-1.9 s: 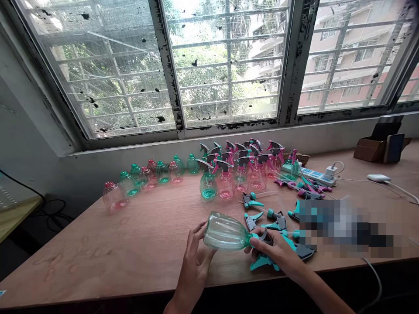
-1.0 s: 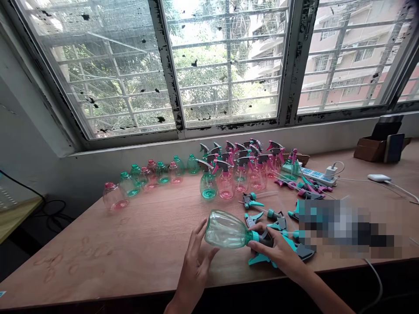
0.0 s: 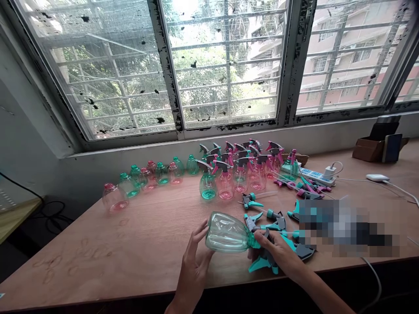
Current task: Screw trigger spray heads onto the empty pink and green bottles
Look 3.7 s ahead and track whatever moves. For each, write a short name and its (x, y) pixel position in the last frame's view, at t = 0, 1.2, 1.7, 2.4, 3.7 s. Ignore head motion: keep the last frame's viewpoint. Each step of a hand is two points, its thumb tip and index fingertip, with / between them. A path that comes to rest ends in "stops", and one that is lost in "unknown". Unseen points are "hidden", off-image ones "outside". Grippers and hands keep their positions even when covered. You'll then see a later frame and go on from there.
clear green bottle: (227, 233) (223, 250) (228, 255) (212, 238) (217, 240)
teal and grey spray head: (263, 246) (265, 253) (270, 254) (253, 235) (256, 241)
left hand: (214, 247)/(210, 229) (218, 262)/(207, 230) (233, 281)/(216, 248) (208, 240)/(196, 224) (213, 245)/(203, 223)
right hand: (253, 232)/(254, 252) (249, 248)/(250, 257) (256, 235)/(260, 252) (282, 184)/(283, 181) (288, 183)/(289, 177)

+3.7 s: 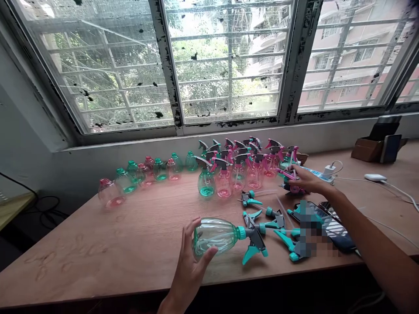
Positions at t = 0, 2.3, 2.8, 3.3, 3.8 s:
clear green bottle: (215, 237) (269, 175) stops
teal and grey spray head: (254, 239) (273, 157) stops
bunch of pink and teal spray heads: (296, 183) (265, 207) stops
clear pink bottle: (111, 194) (111, 194) (105, 191) (152, 208) (213, 232)
left hand: (212, 243)/(202, 221) (223, 257)/(215, 229) (134, 186)/(99, 182) unknown
right hand: (288, 181)/(289, 175) (266, 169)/(271, 166) (271, 220)/(270, 203) (276, 252)/(272, 232) (281, 253)/(274, 234)

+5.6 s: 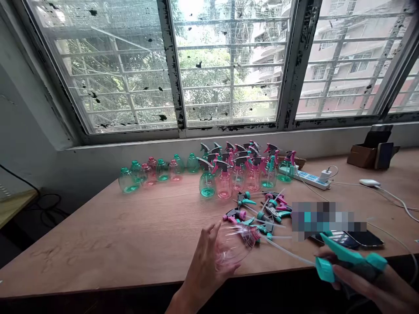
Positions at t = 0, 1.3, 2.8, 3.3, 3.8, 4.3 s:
clear pink bottle: (234, 244) (235, 231) (232, 250) (238, 246) (285, 178) (284, 180)
teal and grey spray head: (350, 263) (278, 241) (277, 255) (276, 239) (296, 156) (289, 160)
left hand: (233, 262)/(221, 222) (230, 249)/(219, 218) (229, 265)/(221, 232) (228, 257)/(218, 219) (233, 258)/(233, 231) (232, 260)/(236, 237)
right hand: (330, 264)/(320, 255) (257, 243)/(254, 231) (256, 264)/(254, 255) (264, 255)/(261, 241) (296, 164)/(302, 169) (286, 161)/(289, 168)

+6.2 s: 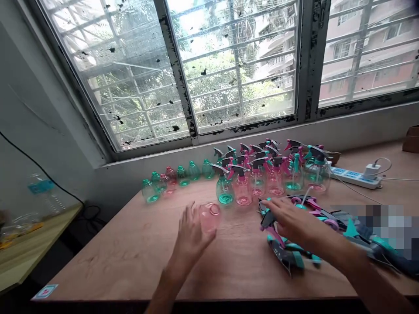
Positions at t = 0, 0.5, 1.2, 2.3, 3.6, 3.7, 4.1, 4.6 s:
clear pink bottle: (209, 218) (274, 258) hidden hidden hidden hidden hidden hidden
pink and grey spray head: (272, 222) outside (323, 234) (338, 258) (299, 241) (300, 234) (290, 241) (291, 244)
left hand: (211, 228)/(204, 206) (271, 283)/(267, 234) (245, 256)/(208, 194) (218, 230)/(198, 193) (210, 222)/(196, 197) (208, 219)/(195, 197) (203, 219)/(187, 189) (200, 242)/(187, 190)
right hand: (286, 223)/(259, 206) (396, 182)/outside (283, 234)/(295, 208) (269, 231)/(278, 213) (254, 227)/(260, 217) (254, 222)/(260, 217) (251, 238)/(254, 217) (250, 236)/(254, 216)

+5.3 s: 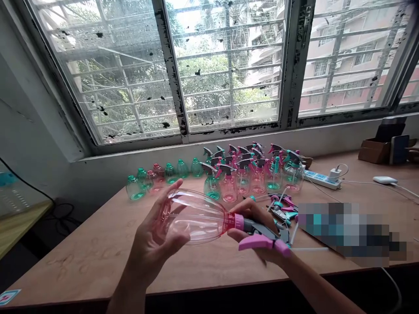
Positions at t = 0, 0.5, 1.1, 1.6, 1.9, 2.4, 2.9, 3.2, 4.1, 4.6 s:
clear pink bottle: (193, 217) (199, 219) (207, 214) (211, 207) (212, 209) (211, 211) (210, 211) (209, 210) (211, 207) (209, 204)
pink and grey spray head: (261, 234) (265, 219) (270, 210) (275, 204) (277, 207) (274, 206) (278, 209) (278, 214) (277, 208) (273, 207)
left hand: (189, 226)/(179, 186) (199, 239)/(179, 188) (200, 234)/(173, 189) (211, 233)/(178, 185) (207, 227)/(182, 186) (206, 228)/(179, 186) (206, 229)/(174, 185) (209, 230)/(184, 187) (203, 222)/(180, 185) (204, 221)/(182, 186)
right hand: (226, 235)/(234, 217) (235, 220)/(237, 213) (248, 213)/(245, 209) (249, 206)/(249, 204) (248, 211)/(249, 203) (246, 209)/(247, 205) (249, 211)/(249, 203) (247, 214)/(248, 204) (249, 209)/(251, 207) (246, 208)/(249, 205)

